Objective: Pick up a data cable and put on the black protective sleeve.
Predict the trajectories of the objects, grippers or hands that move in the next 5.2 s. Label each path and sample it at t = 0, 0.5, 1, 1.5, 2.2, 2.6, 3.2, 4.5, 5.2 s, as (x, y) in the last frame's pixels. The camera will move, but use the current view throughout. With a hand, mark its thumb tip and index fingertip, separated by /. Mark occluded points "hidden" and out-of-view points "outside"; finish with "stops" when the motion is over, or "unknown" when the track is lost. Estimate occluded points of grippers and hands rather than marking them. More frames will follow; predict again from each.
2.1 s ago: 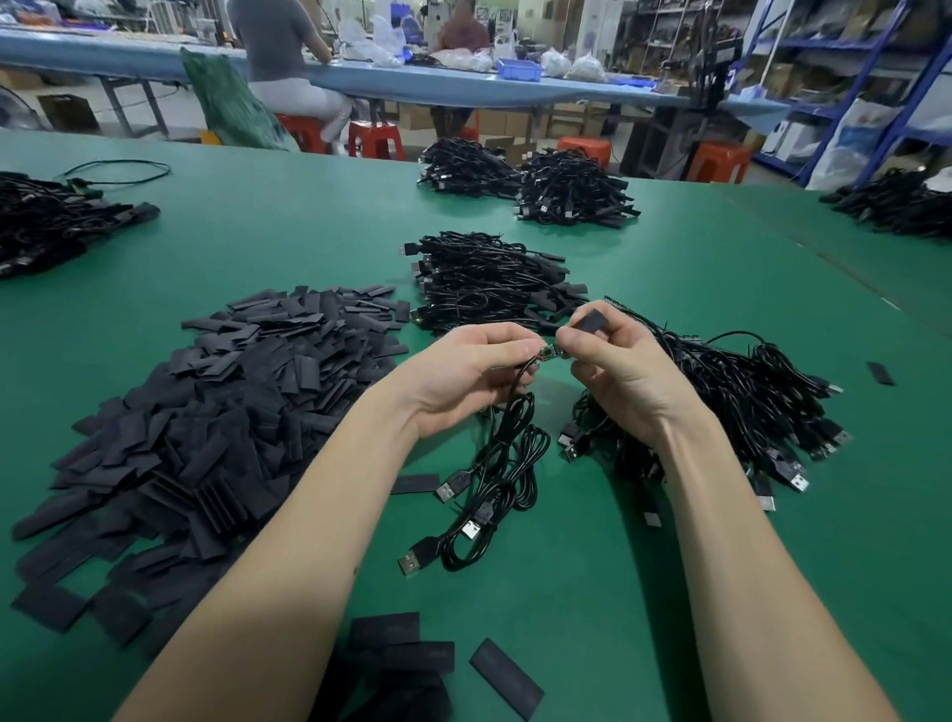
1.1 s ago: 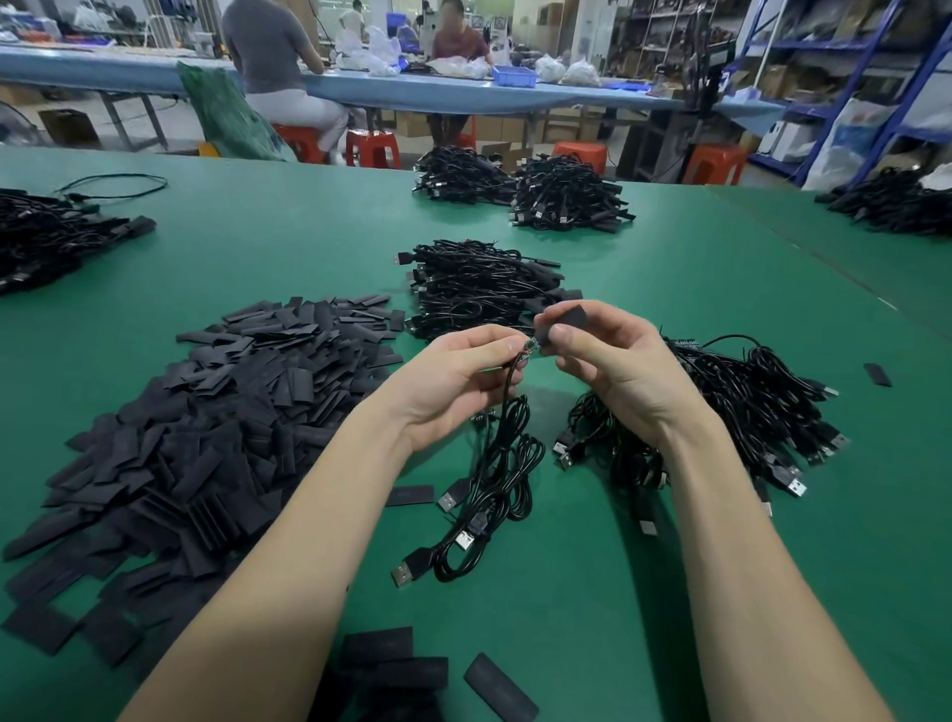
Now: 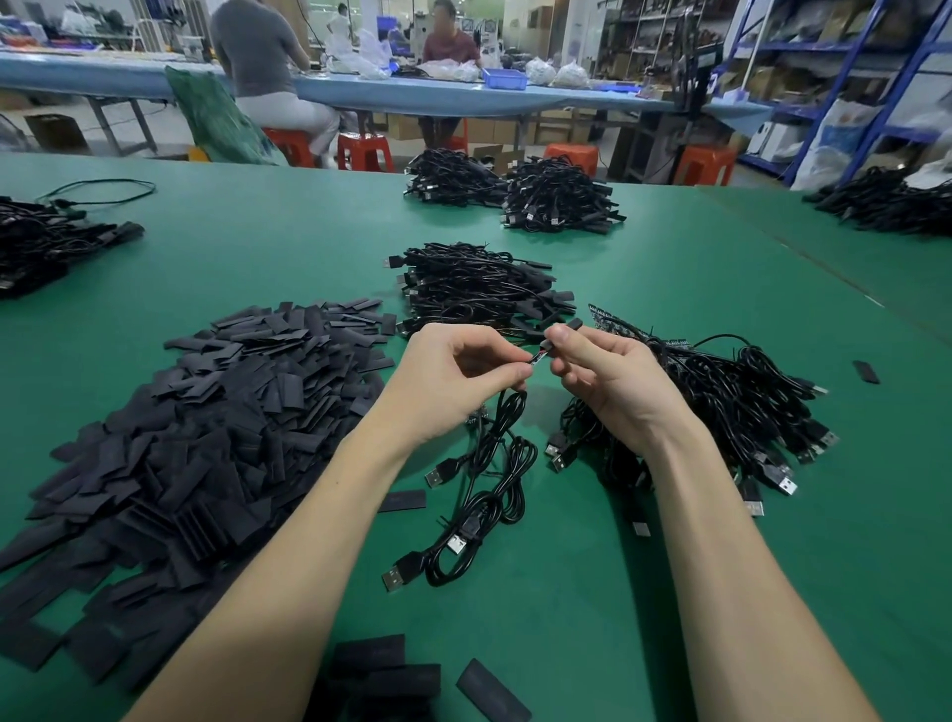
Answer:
coiled black USB cable: (497, 420) (499, 415) (504, 411) (499, 414) (477, 307) (488, 292) hidden hidden hidden
black protective sleeve: (562, 332) (544, 337) (533, 335) (523, 340) hidden hidden hidden hidden hidden
coiled black USB cable: (451, 554) (451, 554) (451, 554) (451, 554) (451, 554) (451, 554) (451, 554) (480, 528) (481, 510)
coiled black USB cable: (510, 487) (510, 487) (510, 487) (510, 487) (510, 487) (510, 487) (505, 483) (529, 470) (527, 477)
left hand: (524, 372)/(527, 365) (524, 364)/(518, 354) (527, 363)/(518, 349) (521, 366)/(511, 355) (512, 216)/(516, 203) (493, 285)/(499, 280) (471, 350)/(474, 344) (496, 360)/(501, 354) (483, 326)/(491, 338)
right hand: (551, 331)/(546, 339) (529, 340)/(520, 347) (535, 321)/(536, 304) (528, 319)/(523, 303) (519, 372)/(515, 356) (519, 369)/(514, 357) (479, 391)/(496, 390) (494, 348)/(501, 375) (499, 324)/(503, 335)

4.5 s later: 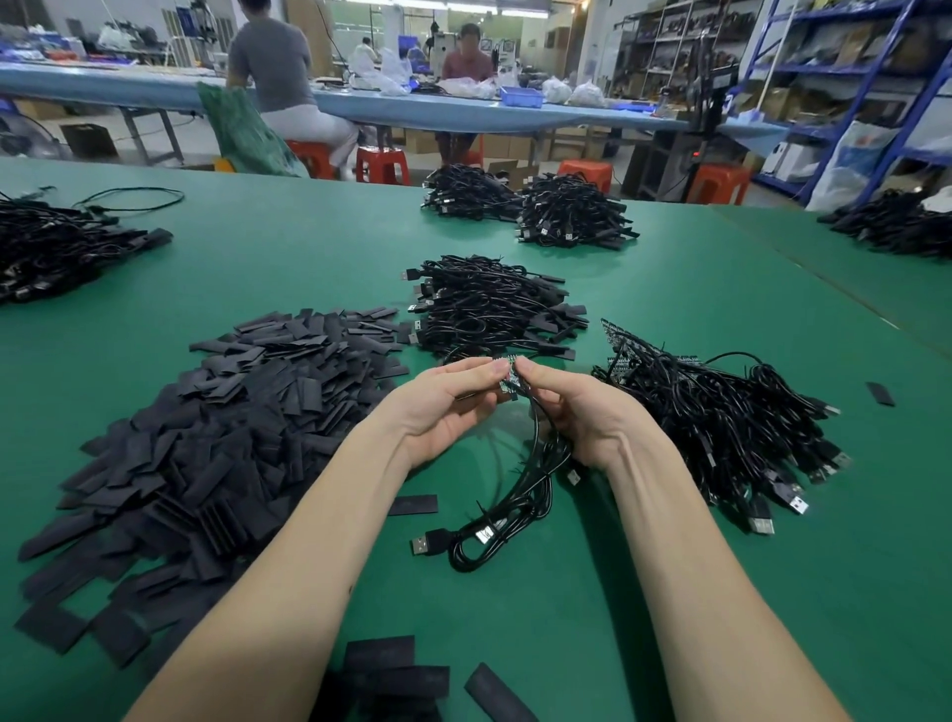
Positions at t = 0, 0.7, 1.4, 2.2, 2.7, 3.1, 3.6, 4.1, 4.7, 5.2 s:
coiled black USB cable: (491, 533) (492, 515) (486, 520) (477, 522) (472, 523) (459, 530) (430, 543) (416, 535) (425, 517) (421, 520)
black protective sleeve: hidden hidden hidden (399, 366) (541, 364) (545, 337) (534, 358) (530, 370) (543, 353) (546, 357)
left hand: (509, 371)/(514, 365) (497, 337)/(504, 349) (503, 388)/(514, 379) unknown
right hand: (507, 359)/(513, 385) (513, 335)/(516, 347) (395, 373)/(402, 365) (399, 372)/(410, 365) (515, 364)/(530, 357) (534, 346)/(533, 331) (527, 367)/(519, 349) (525, 379)/(519, 360) (536, 365)/(531, 348) (537, 366)/(533, 352)

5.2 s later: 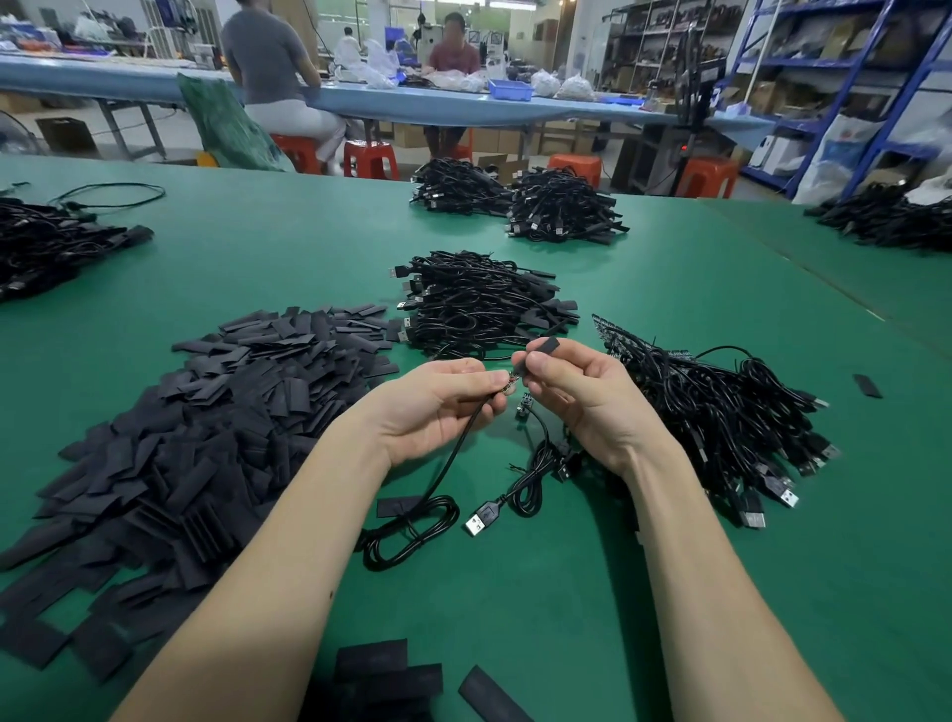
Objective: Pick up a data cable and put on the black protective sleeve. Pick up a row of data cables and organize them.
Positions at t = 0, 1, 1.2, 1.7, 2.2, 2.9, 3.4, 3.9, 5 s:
coiled black USB cable: (412, 524) (419, 483) (418, 480) (431, 475) (433, 469) (471, 315) (506, 313) hidden hidden
black protective sleeve: (538, 354) (542, 355) (537, 356) (518, 356) (510, 358) (538, 271) hidden hidden hidden
left hand: (509, 381)/(506, 379) (513, 387)/(514, 378) (514, 384)/(514, 370) (511, 375)/(508, 357) (508, 365)/(502, 357) (489, 308)/(491, 309) (532, 321)/(531, 316) (505, 322)/(504, 314) unknown
right hand: (529, 363)/(524, 350) (533, 354)/(527, 354) (525, 360)/(517, 358) (520, 347)/(527, 323) (513, 344)/(519, 330) (517, 390)/(525, 387) (508, 408)/(513, 397) (512, 402)/(515, 377) (365, 381)/(352, 368)

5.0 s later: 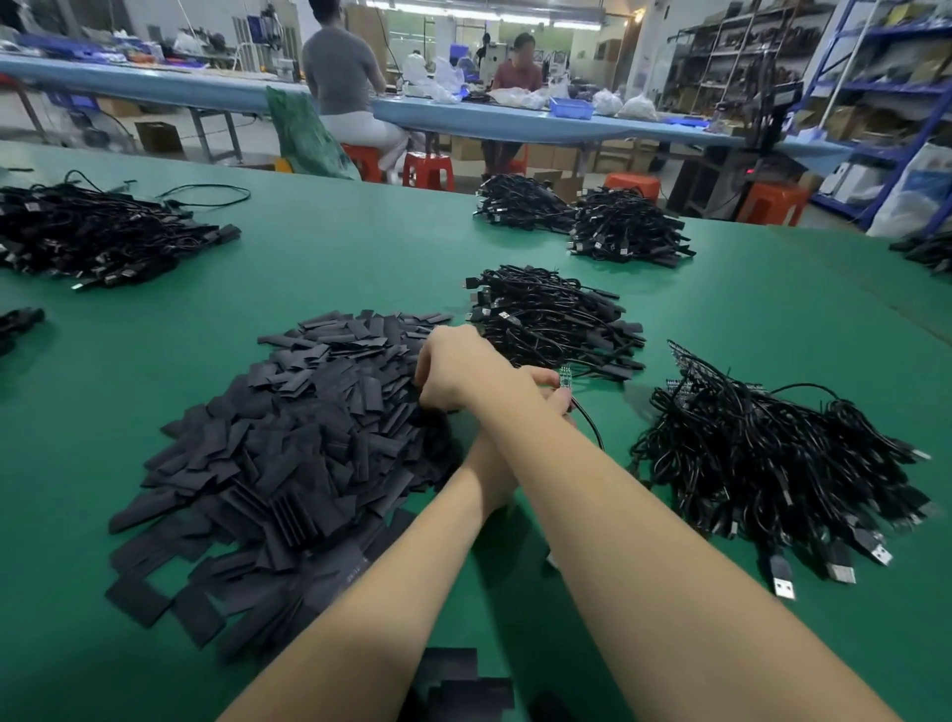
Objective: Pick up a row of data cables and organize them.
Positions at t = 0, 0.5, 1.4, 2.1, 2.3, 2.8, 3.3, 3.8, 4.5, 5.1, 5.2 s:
coiled black USB cable: hidden (574, 474) (570, 501) (560, 510) (555, 495) (553, 498) (558, 483) (564, 477) (570, 322) hidden hidden
black protective sleeve: hidden (501, 326) (616, 367) (617, 379) (622, 378) (612, 383) (592, 389) (587, 375) (642, 292) hidden hidden
right hand: (436, 387)/(422, 374) (494, 338)/(500, 329) (598, 384)/(602, 361) (609, 386)/(601, 377) (613, 381)/(606, 380) (601, 388)/(593, 392) (596, 375)/(595, 354) (586, 370)/(595, 347) (605, 363)/(597, 384) (587, 398)/(581, 397) (580, 407)/(575, 409)

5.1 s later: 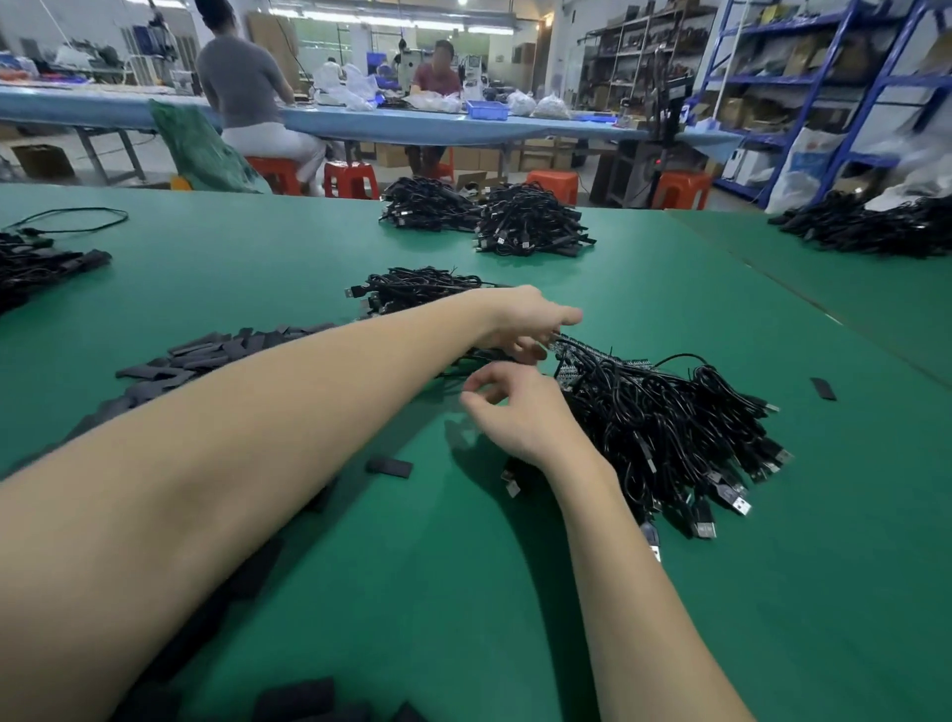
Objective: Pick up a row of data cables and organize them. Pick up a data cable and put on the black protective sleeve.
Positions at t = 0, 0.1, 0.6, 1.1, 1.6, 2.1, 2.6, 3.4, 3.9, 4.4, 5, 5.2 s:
row of black USB cables joined by a circuit strip: (666, 417) (664, 416) (638, 362) (497, 296) (400, 492) (412, 515) (421, 527) (407, 543) stops
coiled black USB cable: hidden hidden hidden hidden hidden hidden (516, 487) (498, 497) (496, 492) (495, 488) (479, 491) (482, 491)
black protective sleeve: hidden hidden hidden hidden hidden hidden hidden hidden hidden (390, 331) (517, 343) (513, 345)
left hand: (578, 313)/(556, 332) (588, 333)/(568, 337) (580, 290)/(583, 282) (470, 200)/(474, 202) (380, 363)/(390, 362) (418, 350)/(422, 384) (474, 335)/(447, 394) (478, 392)/(476, 382) unknown
right hand: (468, 394)/(464, 394) (461, 404)/(457, 407) (462, 421)/(464, 427) (517, 310)/(509, 320) (487, 321)/(478, 345) (461, 374)/(468, 381) (465, 382)/(468, 382) (476, 308)/(485, 319) (325, 432)/(319, 423) (382, 333)/(398, 325) (504, 356)/(507, 336) (502, 356)/(505, 338)

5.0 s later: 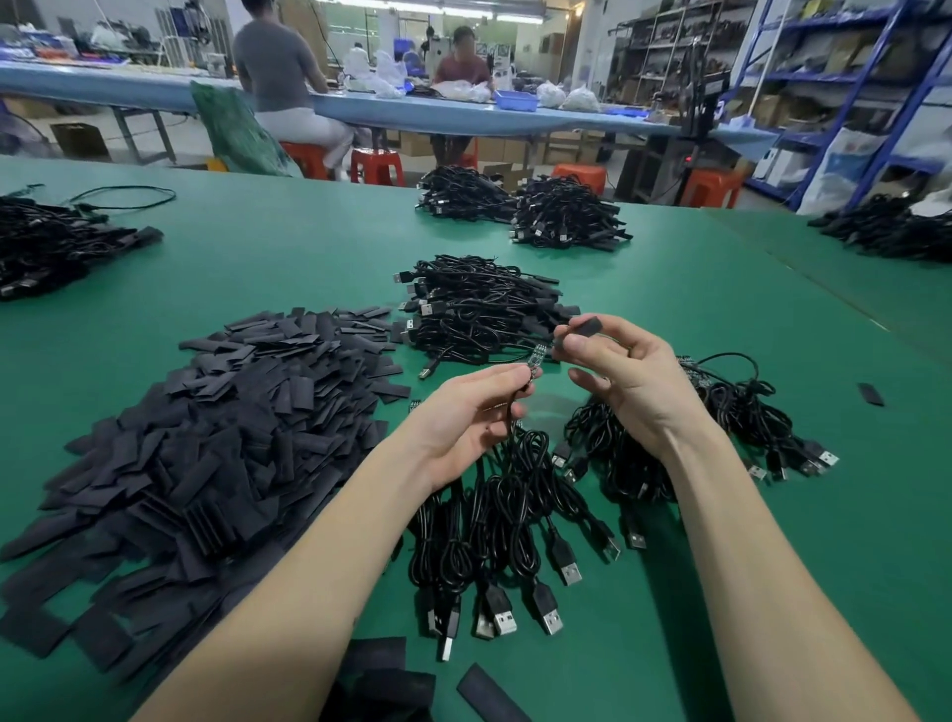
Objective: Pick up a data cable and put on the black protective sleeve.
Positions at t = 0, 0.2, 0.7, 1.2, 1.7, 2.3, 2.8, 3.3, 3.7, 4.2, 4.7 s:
coiled black USB cable: (533, 473) (534, 475) (529, 475) (541, 463) (534, 463) (542, 456) (542, 456) (541, 353) (472, 310) hidden hidden
black protective sleeve: (580, 330) (577, 333) (568, 354) (578, 338) (572, 343) (550, 344) (547, 342) (602, 247) hidden hidden hidden
left hand: (531, 378)/(541, 375) (535, 380)/(542, 376) (532, 396)/(537, 393) (542, 381)/(532, 361) (547, 381)/(548, 370) (544, 372)/(533, 362) (541, 368)/(533, 359) (556, 340)/(559, 325) (474, 283)/(477, 274) (487, 375)/(493, 381) (502, 384)/(499, 390)
right hand: (567, 343)/(570, 324) (566, 342)/(568, 325) (560, 365)/(555, 345) (574, 344)/(563, 330) (565, 344)/(557, 345) (545, 340)/(548, 309) (553, 327)/(550, 312) (637, 293)/(626, 295) (535, 367)/(531, 377) (495, 405)/(519, 428) (495, 392)/(502, 390)

